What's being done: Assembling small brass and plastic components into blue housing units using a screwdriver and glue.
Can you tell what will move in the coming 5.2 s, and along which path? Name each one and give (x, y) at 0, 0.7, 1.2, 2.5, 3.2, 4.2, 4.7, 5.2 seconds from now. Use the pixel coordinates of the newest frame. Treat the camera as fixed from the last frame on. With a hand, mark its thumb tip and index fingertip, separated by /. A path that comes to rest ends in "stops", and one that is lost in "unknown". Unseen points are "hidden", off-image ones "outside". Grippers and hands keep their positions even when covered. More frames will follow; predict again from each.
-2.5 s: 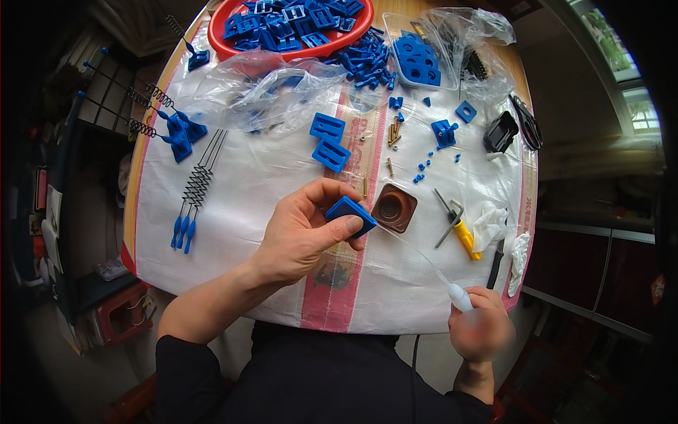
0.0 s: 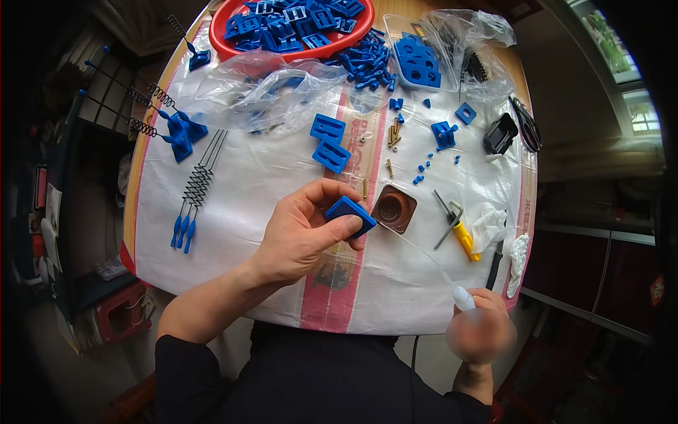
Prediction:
blue square plastic housing: (351, 216) (346, 212) (341, 209) (359, 216) (364, 218) (367, 220) (370, 231) (368, 240)
white glue bottle with long thin nozzle: (464, 300) (520, 259) (542, 201) (503, 175) (501, 181) stops
left hand: (356, 222)/(356, 196) (350, 208)/(353, 187) (343, 202)/(348, 186) (340, 196)/(363, 198) (343, 194)/(368, 204) (342, 240)/(374, 200) (353, 251)/(378, 210) (357, 252)/(378, 216)
right hand: (458, 303)/(473, 297) (513, 272)/(517, 260) (526, 198)/(530, 194) (492, 178)/(500, 179) (517, 195)/(530, 180) (382, 225)/(375, 219) (376, 236)/(379, 230) (372, 246)/(384, 239)

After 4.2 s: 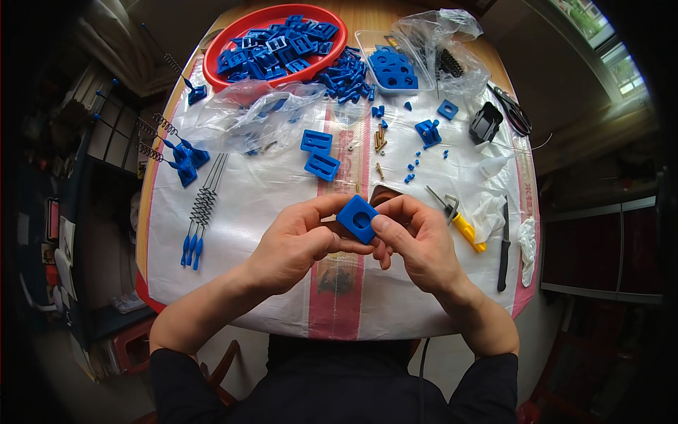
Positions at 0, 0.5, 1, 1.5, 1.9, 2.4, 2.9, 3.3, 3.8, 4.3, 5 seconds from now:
blue square plastic housing: (359, 218) (364, 229) (363, 237) (364, 239) (363, 240) (364, 244) (364, 246) (363, 244) (357, 244) (363, 244) (362, 241)
left hand: (336, 239)/(365, 200) (348, 248)/(369, 208) (352, 249)/(369, 213) (353, 254)/(369, 216) (355, 254)/(369, 220) (355, 252)/(368, 229) (355, 251)/(366, 232) (355, 254)/(365, 231) (352, 251)/(362, 226) (354, 247)/(362, 228) (352, 245)/(357, 224)
right hand: (373, 220)/(369, 218) (370, 233)/(374, 229) (367, 243)/(379, 236) (369, 245)/(379, 236) (367, 247)/(380, 237) (365, 248)/(381, 239) (365, 248)/(380, 237) (367, 254)/(378, 236) stops

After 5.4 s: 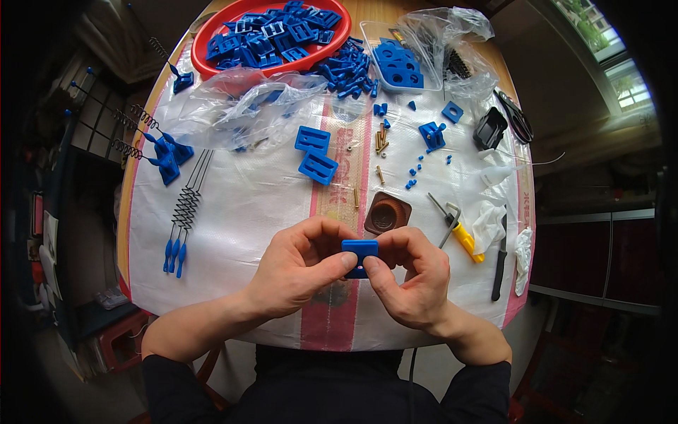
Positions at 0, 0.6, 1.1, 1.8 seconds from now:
blue square plastic housing: (359, 255) (354, 250) (352, 246) (349, 243)
left hand: (353, 257)/(356, 238) (348, 253)/(350, 231) (343, 245)/(345, 230) (341, 243)/(342, 224)

